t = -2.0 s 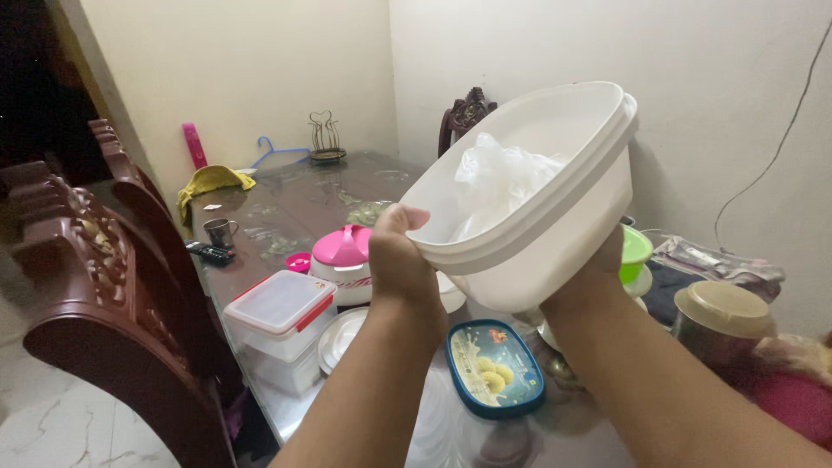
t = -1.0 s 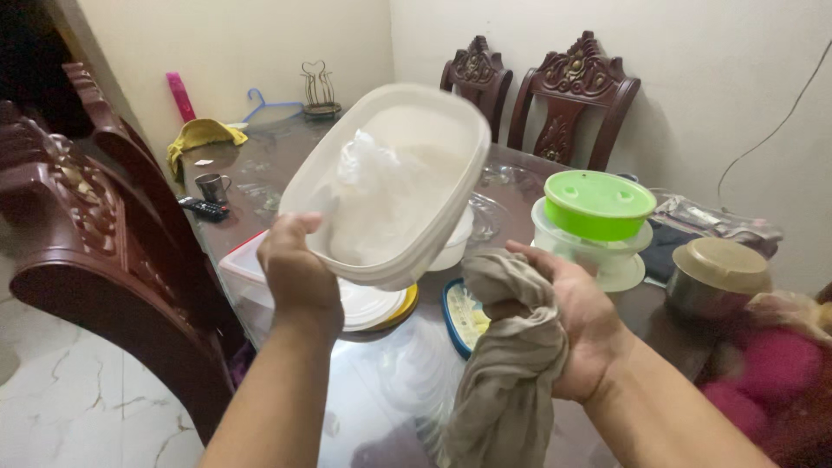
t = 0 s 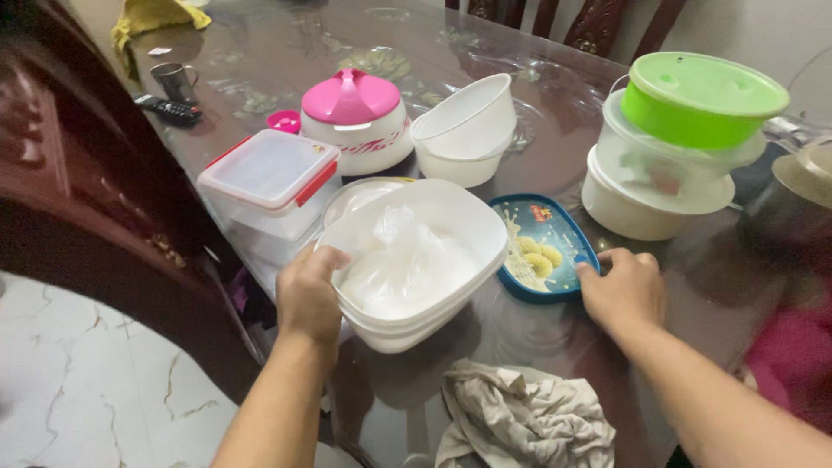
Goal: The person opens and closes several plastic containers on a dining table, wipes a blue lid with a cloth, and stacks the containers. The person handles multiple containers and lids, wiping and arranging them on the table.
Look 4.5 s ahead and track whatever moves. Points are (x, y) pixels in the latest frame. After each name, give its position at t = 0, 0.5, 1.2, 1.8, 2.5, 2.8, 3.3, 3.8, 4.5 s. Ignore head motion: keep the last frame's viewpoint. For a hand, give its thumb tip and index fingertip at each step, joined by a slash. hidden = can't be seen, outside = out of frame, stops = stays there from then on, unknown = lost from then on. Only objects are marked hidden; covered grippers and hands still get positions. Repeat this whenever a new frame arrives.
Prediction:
white plastic tub with a bag inside: (411, 263) (444, 268) (486, 262) (519, 285) (520, 286) (520, 287) (532, 263) (470, 245) (467, 283)
blue ice cream tub lid: (539, 246) (549, 230) (640, 202) outside (557, 29) (546, 24) (635, 183) (673, 267) hidden
left hand: (335, 256)/(354, 246) (371, 235)/(387, 236) (413, 216)/(413, 213) (449, 188)/(470, 196) (462, 189)/(472, 207) (448, 189)/(455, 215) (465, 242)/(464, 247) (417, 290)/(408, 286) (399, 379)/(382, 357)
right hand: (582, 266)/(604, 259) (623, 277)/(625, 269) (716, 245)/(713, 233) (597, 205)/(591, 195) (597, 212)/(591, 206) (609, 207)/(603, 201) (733, 218)/(732, 205) (726, 296)/(698, 279) outside

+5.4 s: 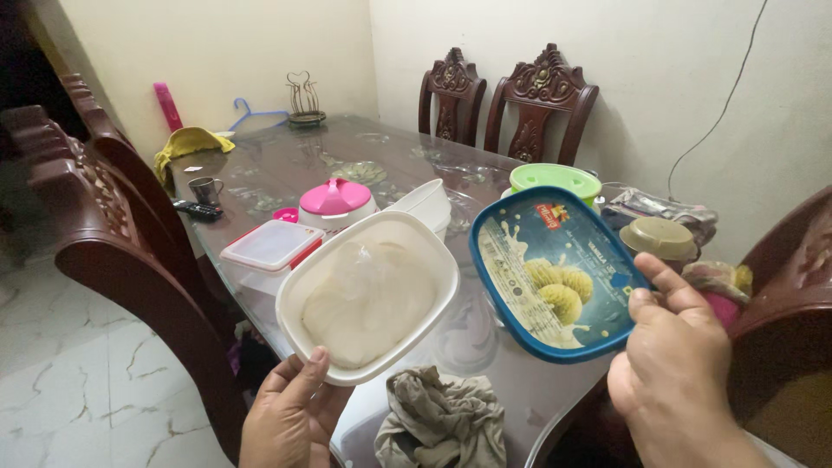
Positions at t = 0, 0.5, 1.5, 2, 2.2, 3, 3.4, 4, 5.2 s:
white plastic tub with a bag inside: (368, 296) (355, 301) (356, 264) (361, 261) (375, 283) (352, 279) (355, 263) (369, 271) (405, 324)
blue ice cream tub lid: (563, 273) (537, 236) (583, 284) (558, 302) (532, 293) (493, 251) (520, 242) (543, 247) (487, 272)
left hand: (316, 349)/(316, 354) (313, 358)/(317, 360) (312, 323)/(314, 322) (314, 323)/(315, 319) (318, 329)/(323, 326) (327, 337)/(326, 332) (324, 328)/(317, 326) (324, 320)/(324, 323) (382, 267)/(392, 281)
right hand: (636, 285)/(638, 258) (624, 240)/(616, 212) (571, 313)/(515, 320) (567, 307)/(538, 293) (586, 268)/(566, 255) (571, 191)/(548, 191) (595, 227)/(591, 204) (600, 280)/(592, 263) (555, 276)/(553, 269)

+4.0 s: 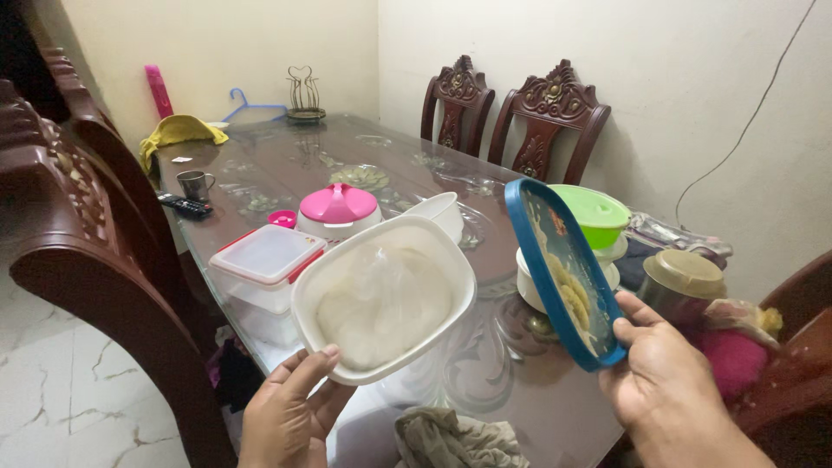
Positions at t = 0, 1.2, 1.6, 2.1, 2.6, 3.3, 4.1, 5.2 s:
white plastic tub with a bag inside: (383, 299) (423, 363) (423, 363) (418, 352) (399, 321) (328, 253) (368, 292) (373, 318)
blue ice cream tub lid: (566, 274) (506, 300) (468, 286) (521, 263) (522, 253) (564, 187) (533, 195) (558, 286)
left hand: (329, 350)/(327, 351) (396, 293)/(404, 307) (403, 284)/(398, 271) (371, 367)/(373, 389) (347, 321)/(345, 340) (272, 261)/(268, 281) (307, 320)/(314, 324) (329, 363)/(323, 366)
right hand: (628, 315)/(619, 296) (583, 311)/(579, 301) (560, 304)/(545, 302) (584, 304)/(578, 287) (597, 277)/(591, 267) (638, 208)/(624, 216) (596, 233)/(616, 208) (607, 329)/(601, 322)

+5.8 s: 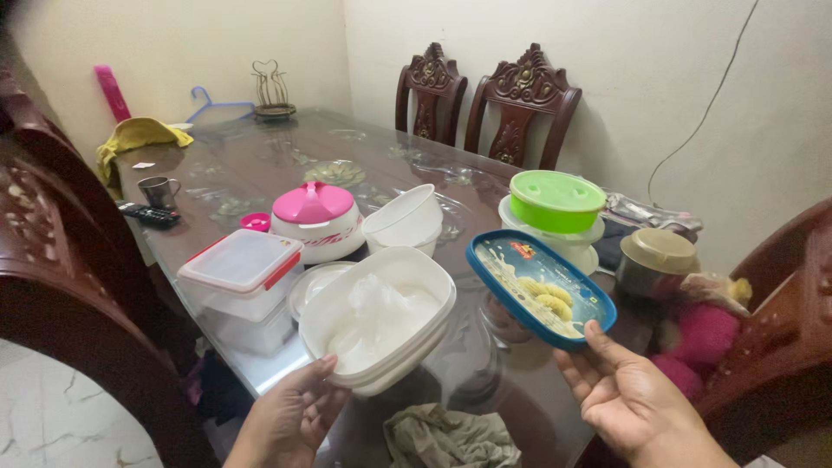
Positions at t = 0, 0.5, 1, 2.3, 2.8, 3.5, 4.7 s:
white plastic tub with a bag inside: (378, 319) (439, 324) (455, 325) (454, 341) stops
blue ice cream tub lid: (541, 287) (549, 290) (540, 288) (459, 303) (454, 312) (455, 309) (459, 307)
left hand: (330, 359)/(335, 358) (384, 325)/(385, 327) (404, 324)/(405, 334) (402, 295)/(394, 292) (404, 308)/(369, 279) (453, 291)/(440, 266) (456, 292)/(440, 263)
right hand: (593, 328)/(583, 327) (609, 330)/(599, 328) (605, 325)/(593, 316) (514, 299)/(517, 289) (511, 307)/(520, 277) (462, 291)/(464, 261) (463, 286)/(465, 266)

